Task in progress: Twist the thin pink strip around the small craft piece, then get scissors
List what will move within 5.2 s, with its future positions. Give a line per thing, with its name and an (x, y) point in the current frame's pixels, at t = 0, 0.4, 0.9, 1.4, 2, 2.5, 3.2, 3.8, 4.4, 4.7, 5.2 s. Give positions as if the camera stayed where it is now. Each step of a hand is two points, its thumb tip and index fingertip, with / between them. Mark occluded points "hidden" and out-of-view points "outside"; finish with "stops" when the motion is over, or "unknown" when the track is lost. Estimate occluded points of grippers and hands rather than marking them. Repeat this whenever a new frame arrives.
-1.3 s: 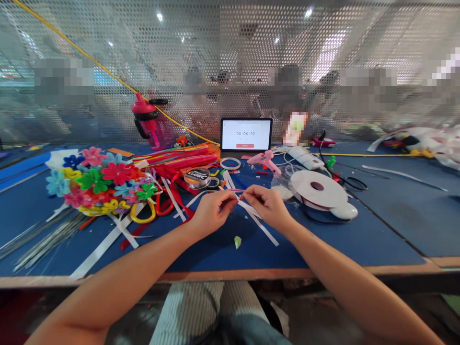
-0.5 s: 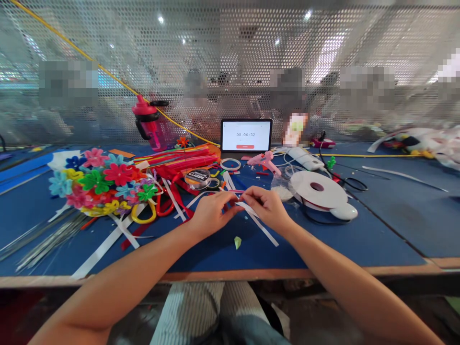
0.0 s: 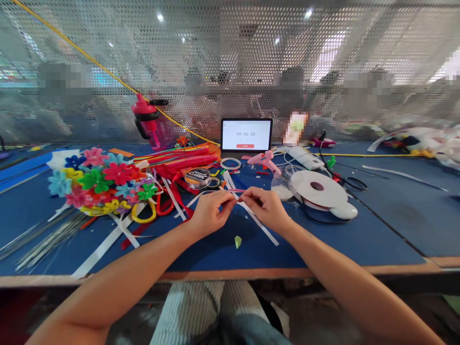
left hand: (235, 203)/(235, 207) (233, 198)/(235, 203) (232, 199)/(232, 204) (232, 197)/(234, 200) (231, 195)/(231, 200) (229, 192)/(229, 197) (228, 189)/(231, 196) (228, 190)/(230, 192) (238, 202)/(239, 201) (241, 205)/(238, 190) (234, 197)/(234, 200)

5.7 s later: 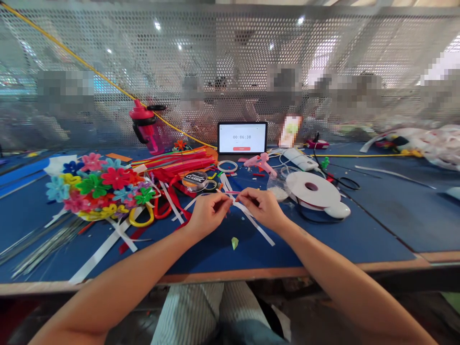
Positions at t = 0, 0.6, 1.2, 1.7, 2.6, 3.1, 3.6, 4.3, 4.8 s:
left hand: (233, 203)/(232, 206) (230, 197)/(232, 199) (233, 209)/(231, 218) (302, 228)/(305, 225) (182, 178)/(184, 183) (162, 169)/(162, 174) (140, 162)/(139, 164) (131, 159)/(132, 162) (121, 149)/(126, 153)
right hand: (240, 198)/(238, 202) (251, 185)/(247, 191) (332, 165)/(325, 169) (359, 180)/(354, 183) (415, 208)/(411, 206) (423, 214)/(423, 211) (349, 219)/(345, 218) (312, 222)/(308, 226) (309, 220)/(298, 217)

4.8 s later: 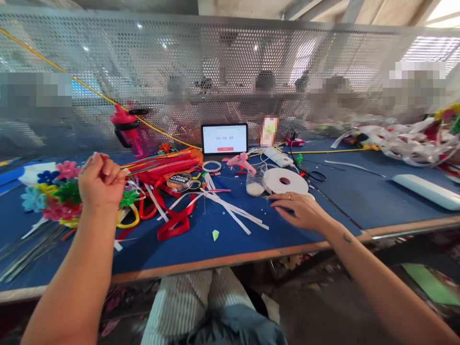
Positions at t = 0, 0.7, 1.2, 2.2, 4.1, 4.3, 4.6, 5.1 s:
scissors with red and yellow handles: (136, 208) (136, 208) (136, 208) (136, 208) (131, 211) (133, 206) (136, 199) (146, 190)
thin clear thread: hidden (210, 190) (218, 208) (225, 209) hidden hidden hidden hidden
left hand: (102, 155)/(107, 159) (211, 191)/(209, 197) (201, 203)/(200, 209) (187, 214)/(187, 220) unknown
right hand: (279, 210)/(271, 208) (216, 196)/(209, 185) (238, 207)/(236, 217) (267, 206)/(266, 203) (138, 215)/(149, 202) (139, 207)/(146, 195) (142, 199)/(146, 187) (159, 196)/(161, 191)

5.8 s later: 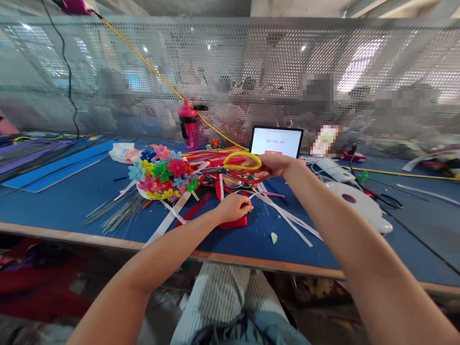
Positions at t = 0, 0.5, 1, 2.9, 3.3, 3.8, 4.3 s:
scissors with red and yellow handles: (231, 165) (365, 202) hidden (328, 209) (308, 267) (282, 256) (283, 245)
left hand: (252, 207)/(251, 212) (253, 201)/(252, 205) (249, 191)/(248, 195) (252, 202)/(253, 205) (249, 195)/(247, 199) (249, 196)/(246, 201) (250, 199)/(247, 205)
right hand: (242, 164)/(250, 173) (347, 247)/(339, 231) unknown

